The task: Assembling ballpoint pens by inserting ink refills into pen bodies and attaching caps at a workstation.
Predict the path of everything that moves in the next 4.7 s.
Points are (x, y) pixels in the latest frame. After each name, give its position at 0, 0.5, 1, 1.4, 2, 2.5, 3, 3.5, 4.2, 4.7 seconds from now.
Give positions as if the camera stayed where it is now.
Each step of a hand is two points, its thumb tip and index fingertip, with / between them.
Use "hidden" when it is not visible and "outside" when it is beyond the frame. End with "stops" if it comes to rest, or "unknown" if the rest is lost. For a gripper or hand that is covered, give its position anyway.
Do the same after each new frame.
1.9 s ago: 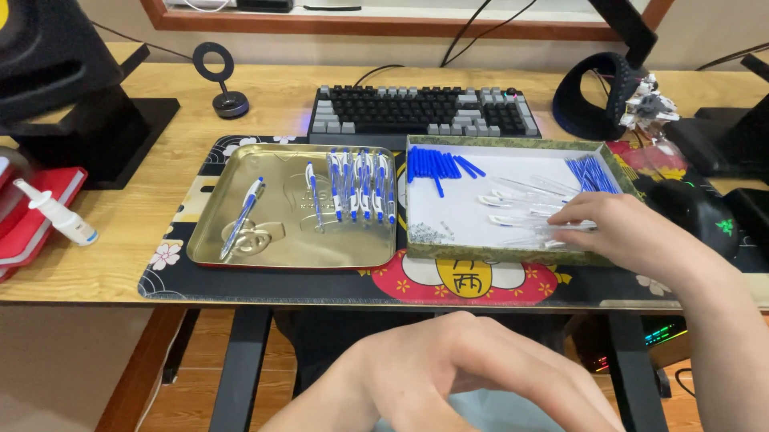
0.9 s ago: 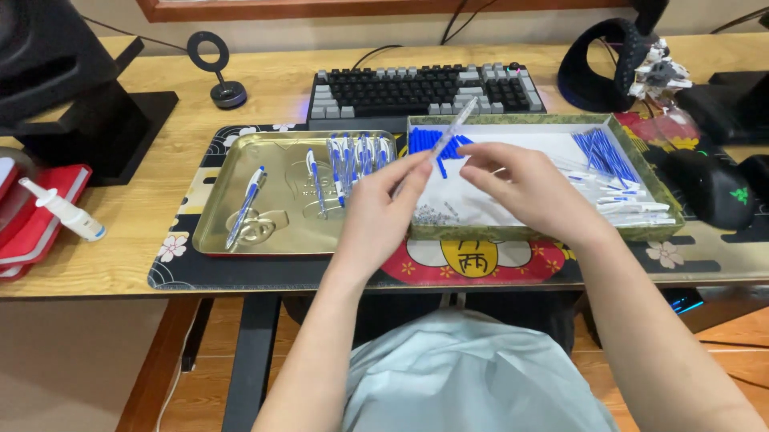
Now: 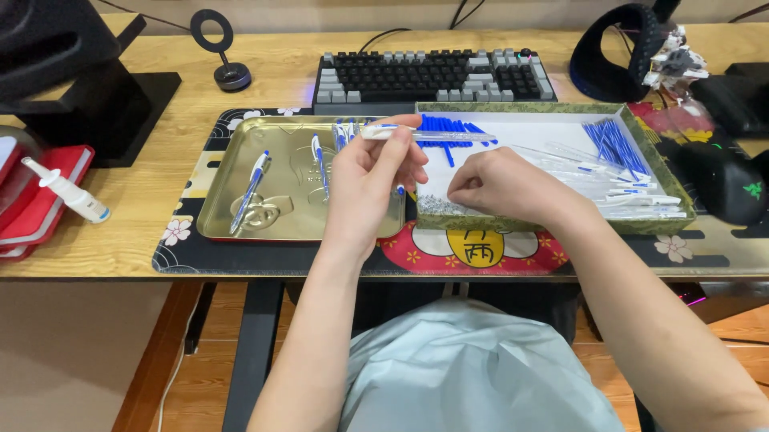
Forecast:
clear pen barrel with white clip: (427, 134) (416, 159) (419, 162) (447, 180) (435, 181) (424, 177) (421, 179) (422, 178) (447, 189) (462, 199)
thin blue ink refill: hidden hidden hidden hidden hidden hidden hidden (598, 103) (498, 180) (502, 189)
left hand: (404, 129)/(420, 119) (416, 138)/(412, 149) (432, 161)/(438, 131) (472, 172)/(476, 168) (470, 167)/(475, 164) (457, 165)/(463, 165) (454, 167)/(461, 165) (452, 163)/(462, 164) (475, 187)/(477, 186) (491, 199)/(492, 191)
right hand: (453, 199)/(447, 191) (467, 198)/(467, 194) (482, 155)/(479, 152) (491, 148)/(482, 144) (478, 157)/(474, 154) (561, 128)/(566, 137) (609, 147)/(597, 141) (610, 114)/(594, 96) (517, 178)/(511, 178) (493, 162)/(486, 172)

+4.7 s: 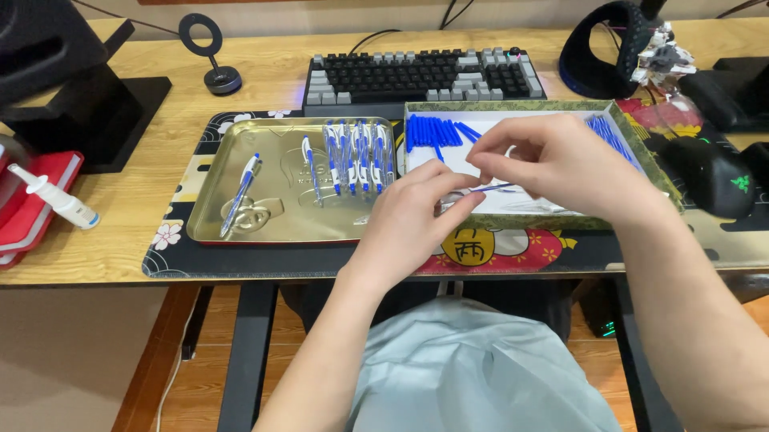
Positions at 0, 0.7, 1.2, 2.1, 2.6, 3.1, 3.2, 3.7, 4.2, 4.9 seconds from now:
clear pen barrel with white clip: (449, 198) (418, 183) (420, 186) (432, 193) (458, 200) (457, 212) (457, 214) (459, 213) (456, 205) (461, 202)
blue plastic pen plunger: (465, 132) (461, 127) (468, 137) (488, 164) (524, 195) (532, 195) (533, 194) (531, 195) (509, 187) (503, 179)
left hand: (477, 198)/(479, 190) (443, 174)/(449, 163) (446, 181)/(450, 169) (457, 188)/(463, 180) (491, 198)/(490, 197) (495, 211)/(500, 210) (496, 214)/(503, 214) (494, 210)/(503, 210) (491, 199)/(492, 199) (489, 198)/(496, 197)
right hand: (479, 161)/(472, 171) (463, 140)/(461, 141) (478, 132)/(475, 133) (502, 189)/(485, 143) (505, 194)/(494, 194) (507, 207)/(506, 207) (509, 207)/(507, 208) (530, 191)/(501, 206) (531, 173)/(503, 182) (514, 178)/(532, 175)

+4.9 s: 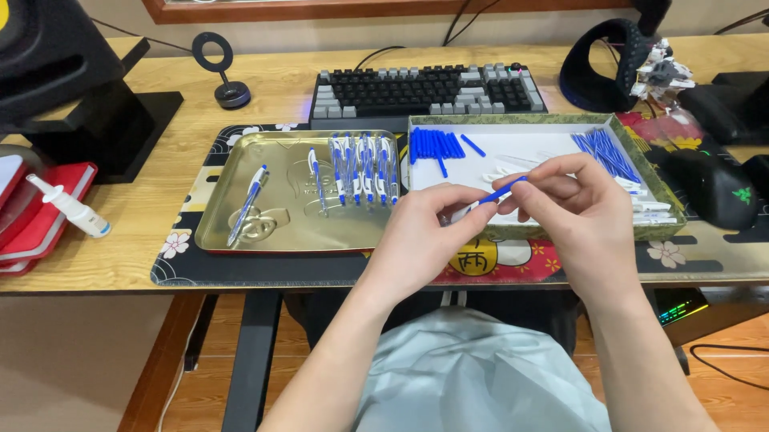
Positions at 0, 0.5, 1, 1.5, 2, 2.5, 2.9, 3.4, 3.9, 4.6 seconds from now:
clear pen barrel with white clip: (464, 211) (462, 214) (470, 206) (444, 190) (418, 174) (414, 192) (419, 201) (421, 196) (427, 191) (440, 189)
blue plastic pen plunger: (505, 190) (502, 195) (493, 192) (457, 170) (424, 150) hidden hidden hidden (435, 156) (450, 165)
left hand: (491, 207)/(498, 207) (496, 209)/(500, 200) (499, 205)/(508, 194) (452, 165)/(466, 174) (434, 157)/(439, 143) (436, 158)/(435, 135) (439, 158)/(446, 162) (444, 164)/(450, 148) (448, 166)/(452, 140) (465, 178)/(447, 173)
right hand: (516, 188)/(533, 186) (516, 193)/(520, 199) (528, 186)/(503, 186) (523, 186)/(503, 192) (524, 186)/(504, 193) (520, 188)/(500, 196) (522, 186)/(502, 194) (519, 187)/(498, 197) (519, 188)/(498, 198) (526, 186)/(508, 192)

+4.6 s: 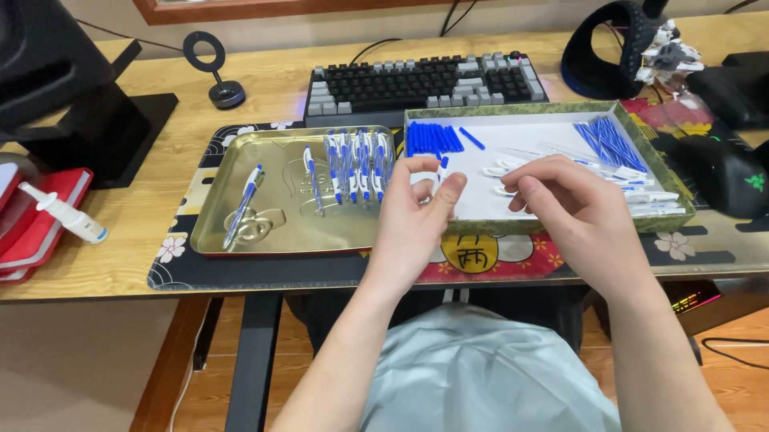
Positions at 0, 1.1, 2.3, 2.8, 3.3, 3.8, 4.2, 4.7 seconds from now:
clear pen barrel with white clip: (435, 187) (320, 163) stops
assembled blue and white pen: (312, 179) hidden (302, 169) (312, 162) (308, 173) stops
assembled blue and white pen: (243, 208) (243, 208) (243, 208) (243, 208) (241, 198) (250, 187) (267, 158) (299, 178)
left hand: (460, 175)/(442, 170) (324, 167)/(319, 150) (306, 189)/(317, 178) (333, 185)/(328, 167) (258, 185)/(254, 169) (243, 185)/(248, 191) (271, 169)/(267, 187) (313, 126)/(314, 143)
right hand: (523, 182)/(505, 188) (517, 186)/(498, 192) (518, 186)/(499, 192) (511, 189)/(493, 196) (513, 188)/(495, 194) (590, 158)/(574, 160) (695, 144)/(698, 134) (596, 93)/(594, 76)

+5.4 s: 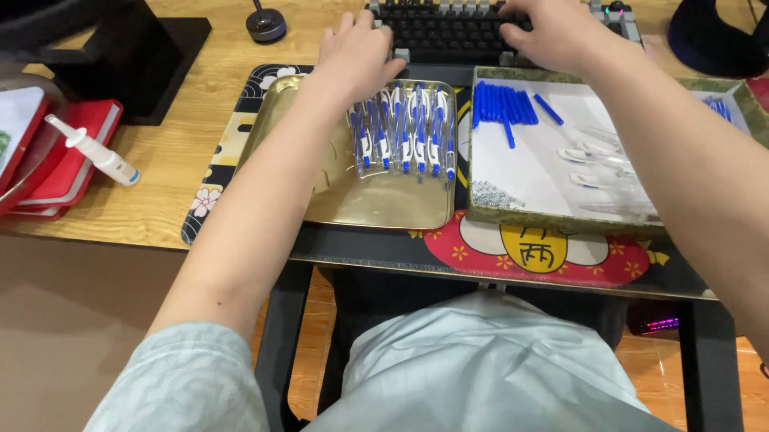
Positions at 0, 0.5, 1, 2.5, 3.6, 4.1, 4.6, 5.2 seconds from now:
clear pen barrel with white clip: hidden hidden hidden hidden (607, 112) (433, 93) (456, 120) (463, 129)
left hand: (404, 58)/(386, 44) (460, 58)/(433, 26) (470, 61)/(441, 23) (522, 174)/(530, 132) (535, 156)/(538, 132) (430, 86)/(462, 80) (456, 95)/(483, 74) (467, 102)/(493, 86)
right hand: (504, 29)/(503, 11) (482, 33)/(492, 21) (488, 18)/(505, 32) (623, 122)/(617, 123) (628, 135)/(628, 137) (503, 186)/(499, 175) (489, 185)/(482, 176) (488, 186)/(487, 179)

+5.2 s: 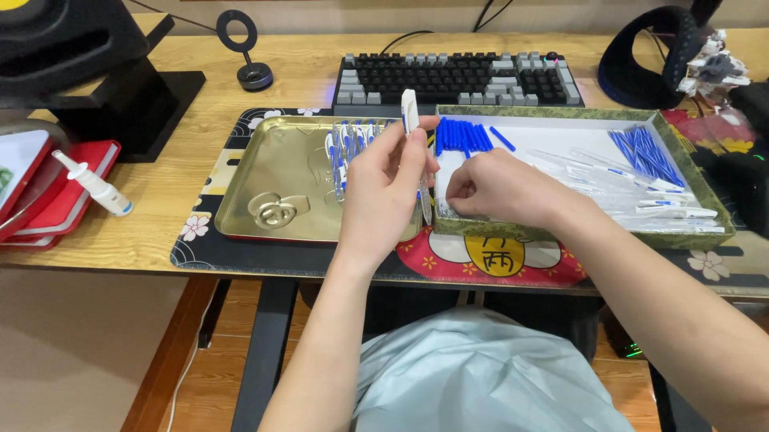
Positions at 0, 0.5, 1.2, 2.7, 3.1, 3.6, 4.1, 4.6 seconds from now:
clear pen barrel with white clip: (417, 154) (413, 143) (415, 147) (429, 170) (429, 173) (432, 175) (429, 175) hidden
small metal spring: hidden hidden (459, 170) (463, 150) (462, 149) (464, 147) (466, 146) hidden
left hand: (417, 132)/(438, 120) (417, 137)/(426, 109) (420, 149)/(423, 99) (461, 154)/(462, 147) (461, 158)/(462, 151) (467, 158)/(467, 151) stops
right hand: (451, 207)/(450, 202) (459, 210)/(454, 200) (468, 179)/(455, 165) (471, 150)/(462, 120) (469, 149)/(459, 119) (466, 146)/(462, 114) (471, 148)/(467, 111) (488, 142)/(480, 111)

